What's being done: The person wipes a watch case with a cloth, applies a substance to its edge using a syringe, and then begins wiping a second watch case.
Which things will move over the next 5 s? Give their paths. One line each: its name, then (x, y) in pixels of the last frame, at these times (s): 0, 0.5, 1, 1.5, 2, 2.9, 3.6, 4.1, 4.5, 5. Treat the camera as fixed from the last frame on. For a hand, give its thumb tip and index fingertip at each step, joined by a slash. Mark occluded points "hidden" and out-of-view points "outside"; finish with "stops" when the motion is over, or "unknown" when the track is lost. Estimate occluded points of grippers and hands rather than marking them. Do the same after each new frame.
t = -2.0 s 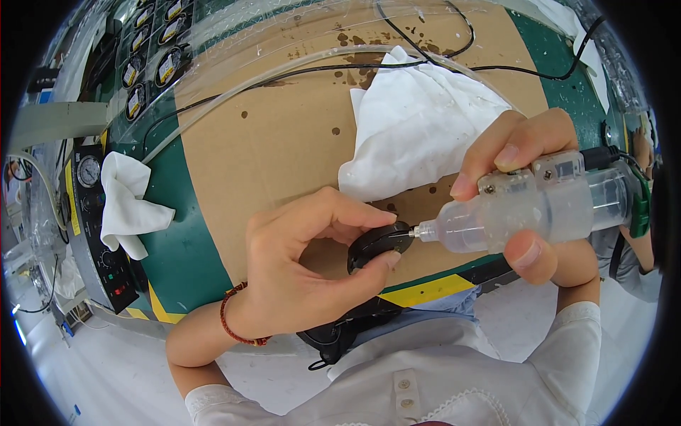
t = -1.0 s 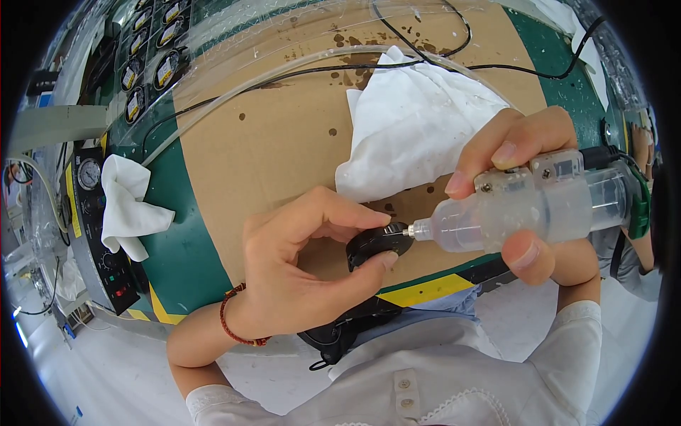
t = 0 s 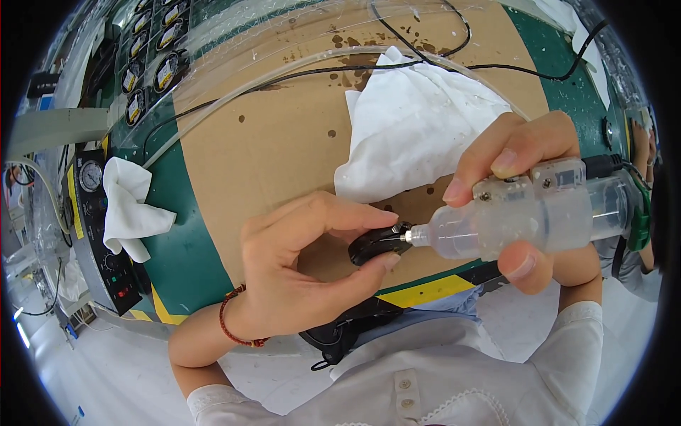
left hand: (379, 266)/(381, 218) (379, 269)/(374, 222) (381, 270)/(373, 215) (379, 255)/(377, 216) (379, 254)/(376, 217) (380, 254)/(374, 219) (377, 256)/(371, 223) (375, 252)/(377, 210) (376, 258)/(385, 220) (376, 260)/(375, 218)
right hand: (492, 292)/(517, 162) (487, 289)/(515, 165) (487, 285)/(516, 164) (488, 286)/(519, 163) (488, 294)/(521, 167) (485, 299)/(518, 166) (481, 295)/(513, 164) (479, 288)/(512, 161) (480, 302)/(513, 174) (479, 299)/(511, 175)

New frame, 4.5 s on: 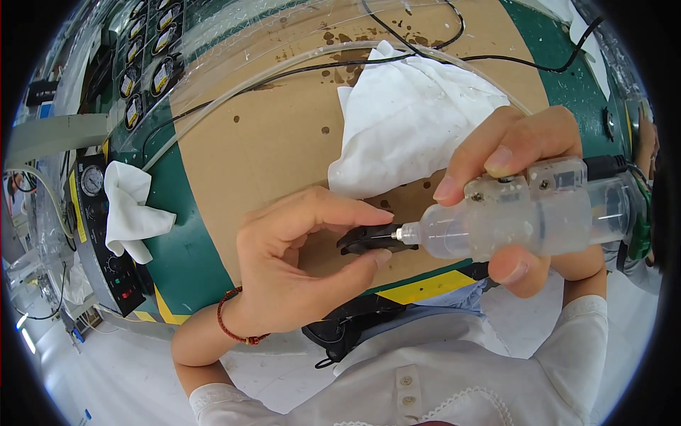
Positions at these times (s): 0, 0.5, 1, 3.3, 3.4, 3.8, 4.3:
left hand: (372, 254)/(379, 215) (372, 256)/(369, 214) (371, 253)/(367, 207) (369, 246)/(360, 206) (369, 247)/(360, 206) (369, 248)/(358, 205) (368, 249)/(361, 198)
right hand: (476, 297)/(505, 163) (475, 294)/(503, 165) (480, 293)/(506, 160) (484, 280)/(516, 140) (484, 280)/(515, 139) (480, 280)/(510, 149) (484, 279)/(512, 143)

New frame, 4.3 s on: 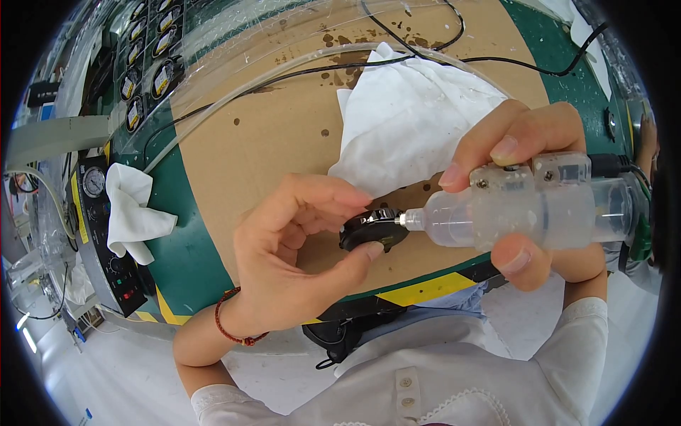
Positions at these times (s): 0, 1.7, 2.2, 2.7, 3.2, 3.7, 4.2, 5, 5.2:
right hand: (484, 283)/(513, 147) (485, 273)/(517, 142) (487, 266)/(516, 139) (488, 259)/(514, 136) (491, 266)/(521, 140) (488, 263)/(516, 135) (485, 268)/(518, 143) (478, 272)/(513, 145) (480, 271)/(514, 143)

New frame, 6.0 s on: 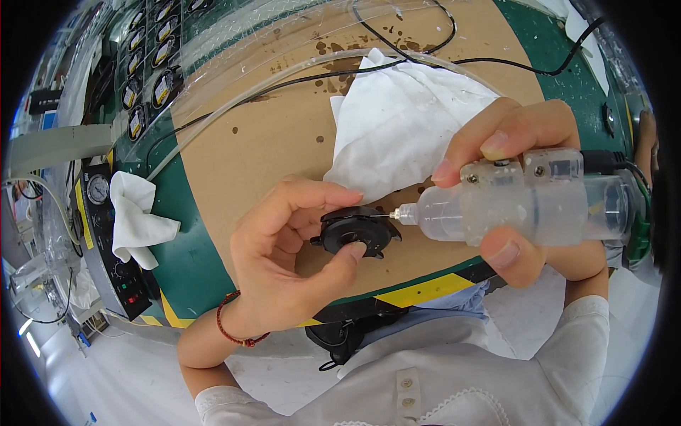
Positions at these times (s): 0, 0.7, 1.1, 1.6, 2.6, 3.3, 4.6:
clear dispensing syringe with green cap: (522, 209) (544, 130) (463, 63) (284, 10) (528, 84) (536, 136) (533, 167)
round black watch case: (356, 231) (347, 229) hidden (587, 108) (594, 107) stops
left hand: (352, 251)/(351, 195) (337, 248)/(333, 190) unknown
right hand: (473, 265)/(503, 140) (477, 139)/(481, 71) (423, 91)/(432, 69) (280, 101)/(267, 99) (477, 95)/(485, 62) (465, 146)/(493, 76) (504, 222)/(511, 97)

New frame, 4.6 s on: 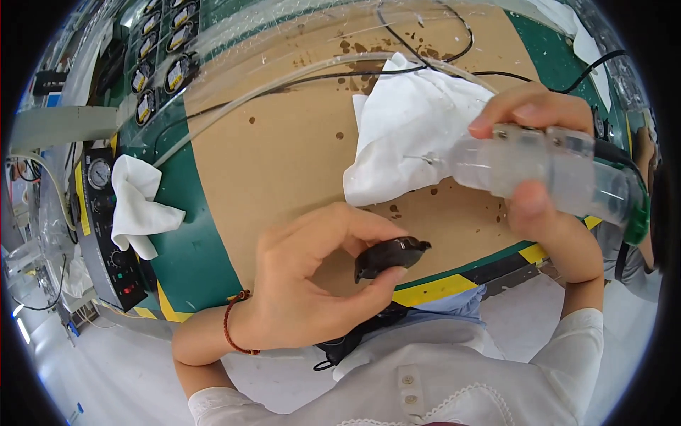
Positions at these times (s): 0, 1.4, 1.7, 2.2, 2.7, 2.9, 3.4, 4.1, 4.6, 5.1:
clear dispensing syringe with green cap: (543, 173) (505, 228) (508, 225) (512, 218) (518, 213) (520, 211) (524, 211) (522, 218) stops
left hand: (384, 274)/(388, 235) (392, 270)/(400, 240) (394, 267)/(402, 236) (396, 265)/(400, 228) (395, 262)/(405, 226) (397, 265)/(401, 227) (394, 259)/(394, 225) (394, 259)/(394, 225) (382, 268)/(384, 227) (395, 264)/(392, 226)
right hand: (517, 221)/(524, 110) (494, 317)/(495, 178) (494, 316)/(499, 175) (500, 302)/(501, 167) (502, 291)/(501, 163) (503, 292)/(505, 164) (508, 297)/(507, 164) (496, 296)/(505, 168) (486, 295)/(498, 172) (496, 295)/(505, 166)

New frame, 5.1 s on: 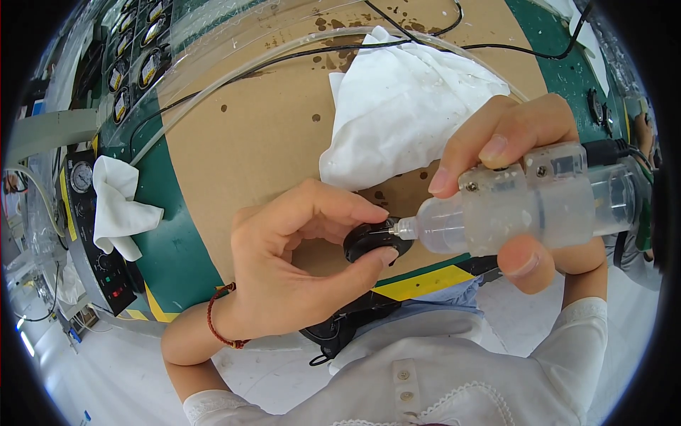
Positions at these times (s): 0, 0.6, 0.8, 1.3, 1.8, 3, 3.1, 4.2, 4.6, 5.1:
clear dispensing syringe with green cap: (525, 209) (528, 210) (531, 210) (537, 208) (536, 205) (538, 206) (538, 206) (535, 206) (535, 206) (541, 209)
left hand: (383, 257)/(377, 215) (366, 257)/(371, 201) (376, 252)/(382, 214) (369, 260)/(367, 208) (372, 255)/(362, 203) (372, 253)/(359, 202) (371, 254)/(358, 203) (368, 254)/(356, 198) (368, 246)/(373, 199) (368, 252)/(370, 206)
right hand: (498, 297)/(507, 144) (500, 304)/(510, 151) (490, 308)/(507, 159) (504, 299)/(518, 145) (496, 291)/(515, 142) (495, 290)/(514, 150) (491, 291)/(516, 152) (486, 287)/(507, 155) (492, 291)/(512, 151) (495, 293)/(516, 154)

